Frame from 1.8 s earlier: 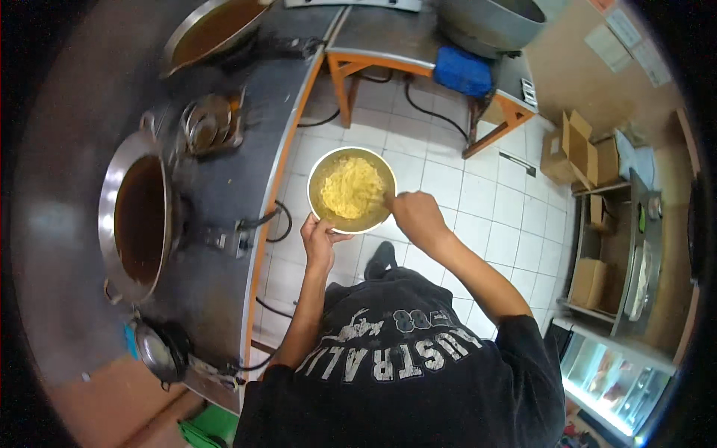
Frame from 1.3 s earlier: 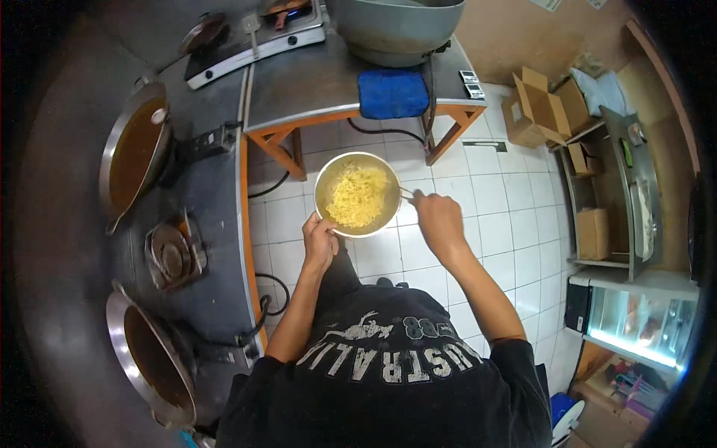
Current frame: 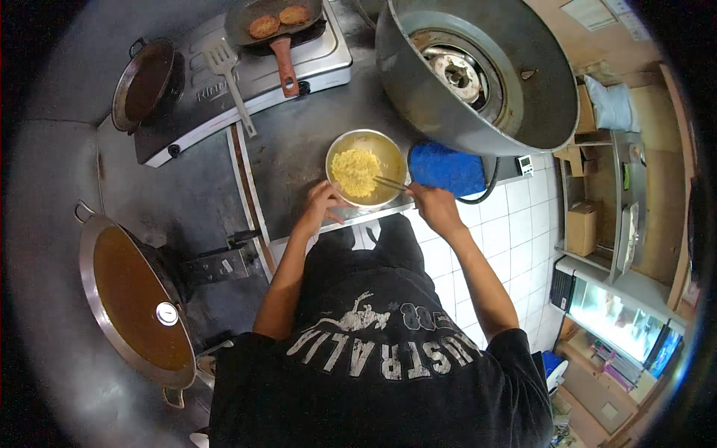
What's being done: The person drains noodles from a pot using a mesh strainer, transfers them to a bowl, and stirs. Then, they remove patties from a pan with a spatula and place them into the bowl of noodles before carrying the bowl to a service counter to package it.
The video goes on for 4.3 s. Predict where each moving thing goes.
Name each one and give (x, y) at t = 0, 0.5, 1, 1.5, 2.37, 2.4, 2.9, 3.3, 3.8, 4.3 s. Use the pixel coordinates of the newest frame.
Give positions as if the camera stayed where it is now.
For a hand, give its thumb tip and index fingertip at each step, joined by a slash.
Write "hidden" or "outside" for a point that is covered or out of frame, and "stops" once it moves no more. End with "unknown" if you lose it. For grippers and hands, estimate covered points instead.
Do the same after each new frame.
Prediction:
steel bowl of noodles: (366, 169) (363, 169) (363, 167) (361, 160) (361, 163) (362, 163) (356, 161) stops
metal chopsticks: (391, 184) (395, 187) (399, 191) (400, 160) (389, 168) (390, 168) (378, 165) (395, 172) (386, 171) (377, 171)
left hand: (336, 185)/(342, 189) (334, 190)/(337, 194) (334, 184)/(334, 184) (336, 187)/(327, 174) (335, 185)/(328, 169) (334, 185)/(328, 169) (333, 185)/(322, 168) (305, 125)/(308, 132) (306, 93)/(295, 98) (313, 165)/(320, 163)
right hand: (416, 195)/(413, 189) (430, 186)/(436, 187) (419, 190)/(419, 190) (415, 169)/(421, 170) (414, 179)/(418, 180) (416, 179)/(420, 182) (391, 174)/(400, 181) (413, 185)/(417, 188) (427, 200)/(434, 202) (389, 179)/(394, 185)

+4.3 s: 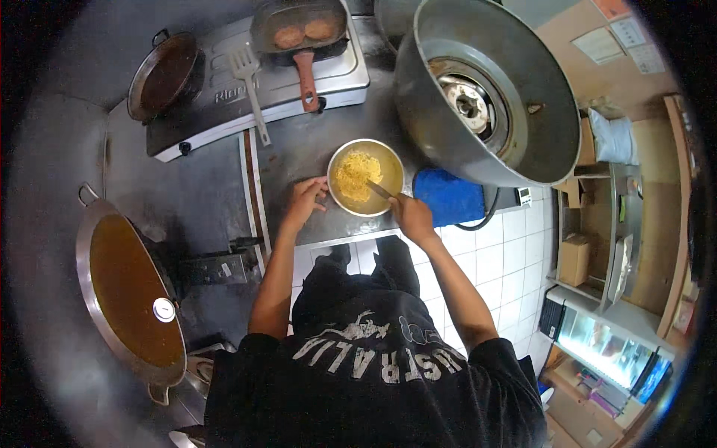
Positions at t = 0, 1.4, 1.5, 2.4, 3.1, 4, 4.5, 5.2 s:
steel bowl of noodles: (365, 177) (364, 173) (365, 170) (367, 168) (364, 162) (350, 178) stops
metal chopsticks: (382, 192) (381, 187) (381, 184) (390, 173) (407, 176) (399, 171) (398, 189) (378, 194)
left hand: (321, 180)/(328, 178) (329, 188)/(334, 182) (333, 190)/(336, 183) (338, 184)/(336, 183) (340, 185)/(339, 187) (321, 192)/(320, 193) (324, 190)/(322, 192) (328, 192)/(327, 193)
right hand: (393, 200)/(397, 206) (394, 200)/(400, 202) (394, 197)/(400, 199) (405, 181)/(410, 186) (424, 192)/(428, 199) (413, 172)/(422, 177) (413, 186)/(416, 188) (394, 207)/(397, 206)

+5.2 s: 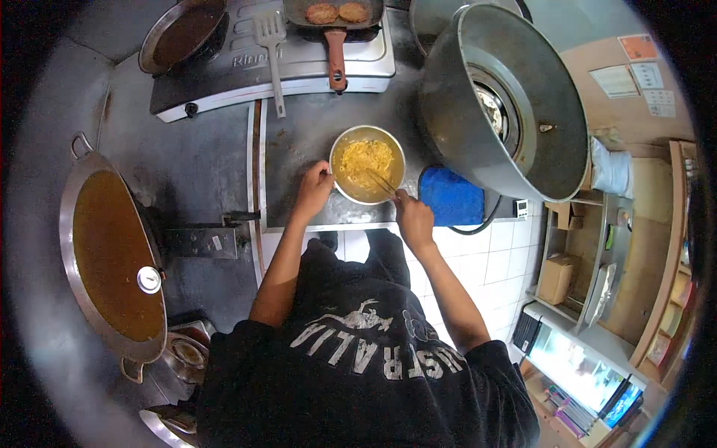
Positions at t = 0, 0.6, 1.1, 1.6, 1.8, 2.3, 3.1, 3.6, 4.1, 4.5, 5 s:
metal chopsticks: (383, 185) (408, 179) (384, 170) (385, 187) (397, 190) stops
small mesh strainer with wire handle: (185, 352) (185, 352) (185, 352) (185, 352) (185, 352) (185, 352) (185, 352) (185, 352) (186, 347) (169, 342) (163, 361)
left hand: (333, 176)/(332, 177) (330, 181)/(330, 181) (332, 182)/(329, 184) (329, 181)/(327, 182) (324, 176)/(324, 178) (280, 99)/(284, 105) (306, 202)/(325, 224) (341, 322)/(342, 319) (385, 319)/(386, 314) (333, 353)/(332, 345) (349, 335)/(350, 328)
right hand: (398, 200)/(401, 199) (416, 192)/(420, 192) (398, 190)/(399, 186) (400, 197)/(404, 197) (403, 199)/(413, 187) (351, 110)/(359, 112) (327, 194)/(326, 195) (283, 389)/(285, 380) (224, 364)/(229, 364) (206, 326)/(188, 330) (204, 350)/(185, 354)

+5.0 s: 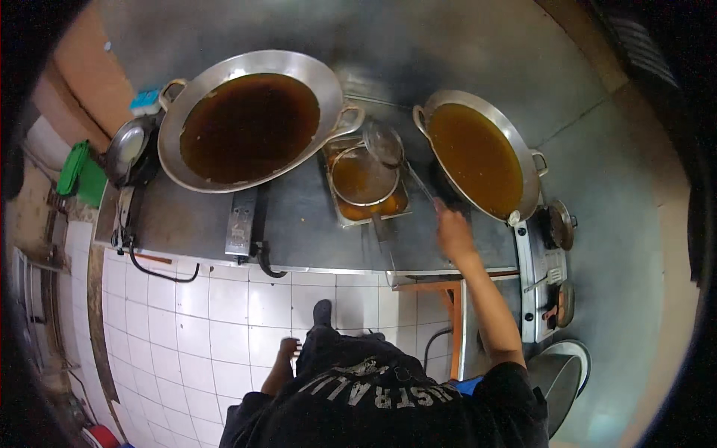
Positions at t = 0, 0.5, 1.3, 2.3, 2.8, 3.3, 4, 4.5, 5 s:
small mesh strainer with wire handle: (383, 143) (576, 174) (588, 316) (578, 305) (577, 302) (578, 303) (580, 307) stops
gray slotted spatula: (544, 280) (544, 280) (544, 280) (544, 280) (544, 280) (540, 282) (565, 274) (574, 281) (575, 291)
round browned patty: (566, 304) (566, 304) (566, 304) (570, 288) (572, 287) (569, 289) stops
round browned patty: (564, 311) (564, 311) (564, 311) (565, 300) (563, 296) (563, 297) (566, 302) stops
left hand: (295, 335)/(301, 336) (335, 292)/(336, 299) (538, 316)/(531, 313) (531, 325)/(527, 325) (531, 326)/(527, 326) (525, 293)/(520, 293) (552, 277)/(549, 274) (562, 281)/(562, 277) (567, 281)/(562, 279)
right hand: (447, 225)/(442, 201) (557, 275)/(560, 261) (571, 344)/(569, 344) (560, 339)/(556, 340) (568, 342)/(562, 345) (565, 341)/(561, 345) (566, 342)/(561, 348) (565, 346)/(560, 353) (564, 341)/(558, 346)

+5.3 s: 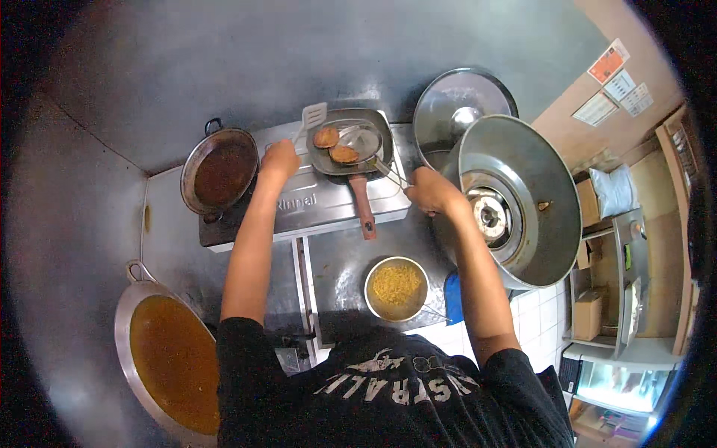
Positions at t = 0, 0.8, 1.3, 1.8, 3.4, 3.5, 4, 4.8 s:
small mesh strainer with wire handle: (358, 144) (338, 141) (343, 136) (358, 121) (400, 190) (407, 233) (397, 286) (415, 276)
gray slotted spatula: (304, 129) (294, 119) (306, 130) (285, 138) (341, 159) stops
round browned patty: (326, 138) (315, 134) (331, 131) (351, 114) (399, 182) (405, 227) (393, 282) (415, 270)
round browned patty: (344, 155) (324, 146) (328, 143) (343, 126) (386, 199) (395, 243) (387, 297) (405, 284)
left hand: (292, 157)/(287, 154) (284, 147)/(275, 147) (297, 157)/(291, 158) (287, 180)/(288, 190) (355, 338)/(360, 336) (350, 338)/(352, 340) (355, 344)/(356, 341) (368, 299)/(363, 295)
right hand: (413, 191)/(418, 197) (380, 194)/(379, 195) (384, 201)/(382, 196) (391, 202)/(389, 195) (454, 305)/(452, 290) (468, 332)/(465, 318) (454, 350)/(455, 343) (456, 352)/(457, 347)

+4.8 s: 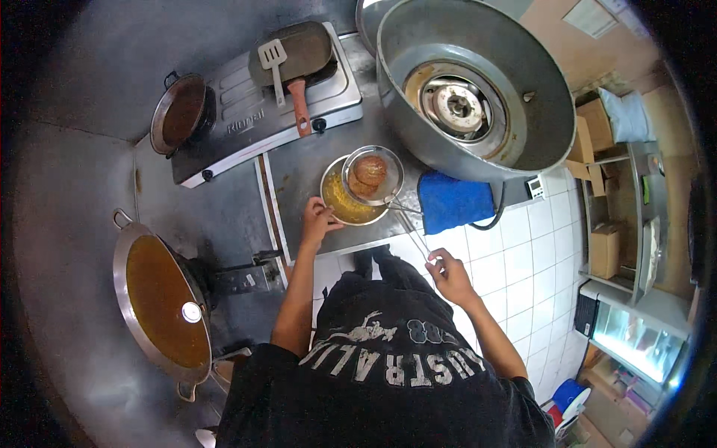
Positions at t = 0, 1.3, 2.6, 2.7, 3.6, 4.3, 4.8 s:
steel bowl of noodles: (354, 192) (507, 300) (574, 406) (578, 404) (619, 376) (643, 334) (653, 303)
metal chopsticks: (402, 208) (523, 326) (557, 419) (562, 417) (611, 387) (641, 339) (652, 304)
small mesh strainer with wire handle: (373, 176) (537, 308) (578, 416) (582, 414) (624, 382) (648, 331) (658, 297)
round browned patty: (371, 169) (540, 303) (579, 416) (583, 413) (625, 381) (648, 330) (659, 296)
round browned patty: (361, 185) (525, 306) (579, 412) (583, 411) (624, 380) (646, 331) (657, 299)
left hand: (332, 209)/(327, 206) (483, 297)/(482, 290) (573, 397)/(575, 395) (577, 396)/(579, 394) (618, 372)/(619, 369) (638, 334)/(638, 332) (647, 307)/(647, 304)
right hand: (432, 267)/(433, 260) (512, 398)/(514, 393) (549, 438)/(549, 437) (555, 436)/(554, 436) (607, 404)/(607, 404) (641, 357)/(641, 356) (657, 319)/(657, 318)

